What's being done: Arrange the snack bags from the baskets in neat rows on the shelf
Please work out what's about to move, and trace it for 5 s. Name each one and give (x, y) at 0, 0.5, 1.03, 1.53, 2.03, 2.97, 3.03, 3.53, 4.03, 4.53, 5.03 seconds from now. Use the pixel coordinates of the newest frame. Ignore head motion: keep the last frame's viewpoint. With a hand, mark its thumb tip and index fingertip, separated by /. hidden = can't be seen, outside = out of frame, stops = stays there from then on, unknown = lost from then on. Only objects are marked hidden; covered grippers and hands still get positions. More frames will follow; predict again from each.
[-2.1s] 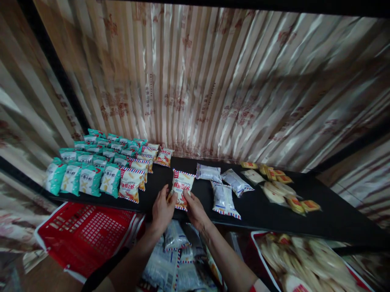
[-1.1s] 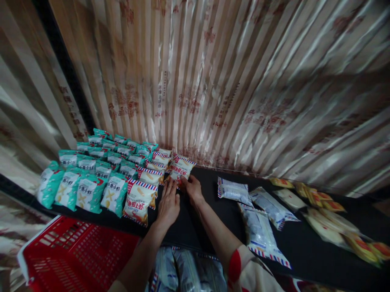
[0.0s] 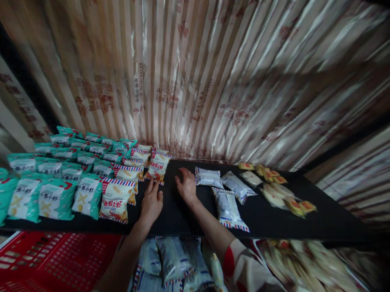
white snack bag with striped edges: (208, 178) (200, 178) (172, 197) (181, 195) (169, 190) (149, 173) (150, 172) (149, 172) (149, 174) stops
white snack bag with striped edges: (229, 209) (229, 209) (229, 209) (229, 209) (229, 209) (229, 209) (229, 209) (229, 209) (229, 209) (221, 203) (188, 221)
left hand: (159, 192)/(160, 181) (168, 205)/(170, 196) (170, 200)/(168, 195) (169, 193)/(173, 192) (159, 197)/(159, 188) (151, 199)/(148, 184) (151, 200)/(148, 184) (153, 198)/(151, 183) (153, 198)/(151, 184) (165, 212)/(169, 203) (175, 222)/(174, 210)
right hand: (178, 177)/(179, 169) (193, 190)/(192, 177) (176, 197)/(176, 186) (175, 210)/(181, 196) (168, 204)/(170, 194) unknown

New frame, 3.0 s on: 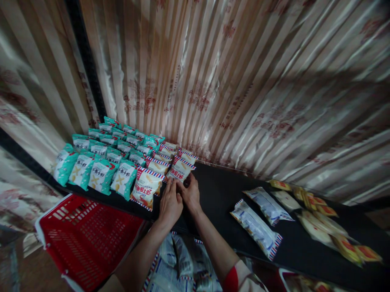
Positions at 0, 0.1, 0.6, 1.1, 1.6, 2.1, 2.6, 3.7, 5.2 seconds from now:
white snack bag with striped edges: (256, 229) (256, 229) (256, 229) (256, 229) (248, 218) (211, 225) (198, 213) (186, 192) (177, 178)
left hand: (176, 196)/(174, 181) (176, 196)/(174, 181) (178, 195)/(176, 181) (178, 195)/(176, 182) (189, 211)/(192, 203) (199, 223)/(198, 211) (192, 218)/(188, 204) (190, 201)/(187, 184) (183, 199)/(179, 184)

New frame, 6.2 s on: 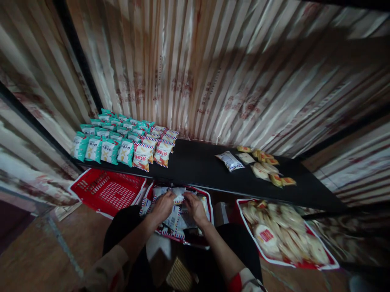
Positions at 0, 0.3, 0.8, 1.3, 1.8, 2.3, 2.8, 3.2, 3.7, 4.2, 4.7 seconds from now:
white snack bag with striped edges: (177, 195) (184, 195) (188, 192) (179, 207) (182, 215) (182, 195) (177, 169) (167, 158) (162, 157) (163, 155) (162, 159)
left hand: (173, 202)/(179, 199) (178, 198)/(179, 187) (179, 197)/(172, 192) (178, 210)/(168, 198) (181, 221)/(177, 200) (179, 194)/(178, 183) (170, 171)/(168, 166) (162, 171)/(163, 164) (161, 168)/(158, 161) (159, 167)/(158, 160) (159, 172)/(156, 164)
right hand: (187, 200)/(181, 196) (196, 194)/(193, 193) (201, 203)/(204, 205) (179, 226)/(182, 225) (195, 231)/(191, 217) (184, 203)/(183, 195) (178, 176)/(181, 169) (166, 165)/(171, 159) (162, 163)/(171, 154) (163, 157)/(168, 151) (171, 168)/(176, 163)

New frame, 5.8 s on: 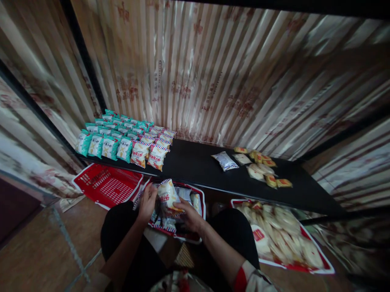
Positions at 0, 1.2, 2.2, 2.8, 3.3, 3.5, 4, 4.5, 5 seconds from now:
white snack bag with striped edges: (225, 161) (225, 161) (225, 161) (225, 161) (225, 161) (226, 159) (199, 167) (190, 169) (181, 166)
white snack bag with striped edges: (169, 199) (195, 160) (184, 134) stops
left hand: (155, 189)/(153, 185) (188, 158)/(185, 154) (184, 138)/(181, 137) (183, 139)/(180, 138) (188, 145)/(186, 143) (191, 154)/(190, 153) (186, 167)/(188, 165) (181, 165)/(183, 168) (180, 165)/(179, 164)
right hand: (174, 204)/(170, 199) (194, 163)/(193, 164) (184, 139)/(187, 139) (184, 139)/(186, 139) (212, 150)/(213, 145) (221, 161)/(224, 155) (198, 171)/(198, 162) (193, 166)/(188, 167) (191, 167)/(195, 154)

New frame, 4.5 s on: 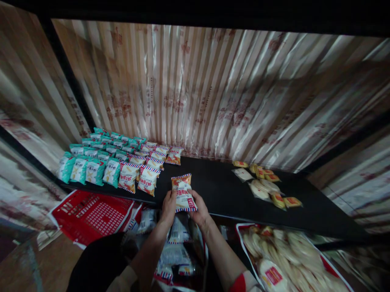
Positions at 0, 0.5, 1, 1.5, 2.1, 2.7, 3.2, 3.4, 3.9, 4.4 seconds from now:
white snack bag with striped edges: (183, 193) (173, 191) (179, 192) (181, 173) (176, 164) (172, 160) stops
left hand: (173, 190)/(177, 192) (171, 191)/(171, 189) (176, 188)/(180, 189) (176, 183)/(177, 172) (170, 181)/(173, 171) (169, 177)/(171, 168) (169, 176)/(171, 167) (168, 177)/(171, 167) (173, 204)/(180, 202) (173, 246)/(178, 226)
right hand: (186, 191)/(181, 193) (184, 192)/(188, 176) (181, 195)/(177, 186) (182, 181)/(182, 180) (176, 168)/(177, 170) (174, 166)/(177, 163) (174, 165)/(177, 162) (174, 165)/(177, 164) (183, 190)/(182, 187) (184, 234)/(181, 227)

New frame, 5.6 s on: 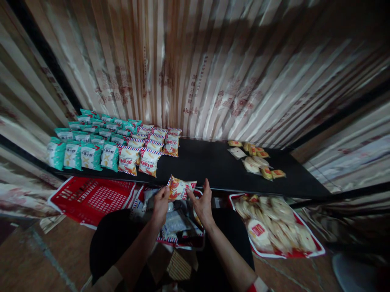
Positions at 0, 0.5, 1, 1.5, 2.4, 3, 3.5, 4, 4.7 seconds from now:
white snack bag with striped edges: (181, 189) (183, 181) (179, 162) (173, 151) (172, 149) (164, 154) (164, 154) (164, 154) hidden
left hand: (170, 187)/(172, 187) (174, 189)/(176, 189) (172, 180)/(172, 174) (170, 168)/(169, 158) (170, 171)/(176, 162) (117, 151)/(119, 143) (116, 151)/(117, 144) (115, 149)/(115, 144) (117, 148)/(118, 146)
right hand: (189, 189)/(206, 180) (185, 185)/(186, 184) (181, 164)/(181, 163) unknown

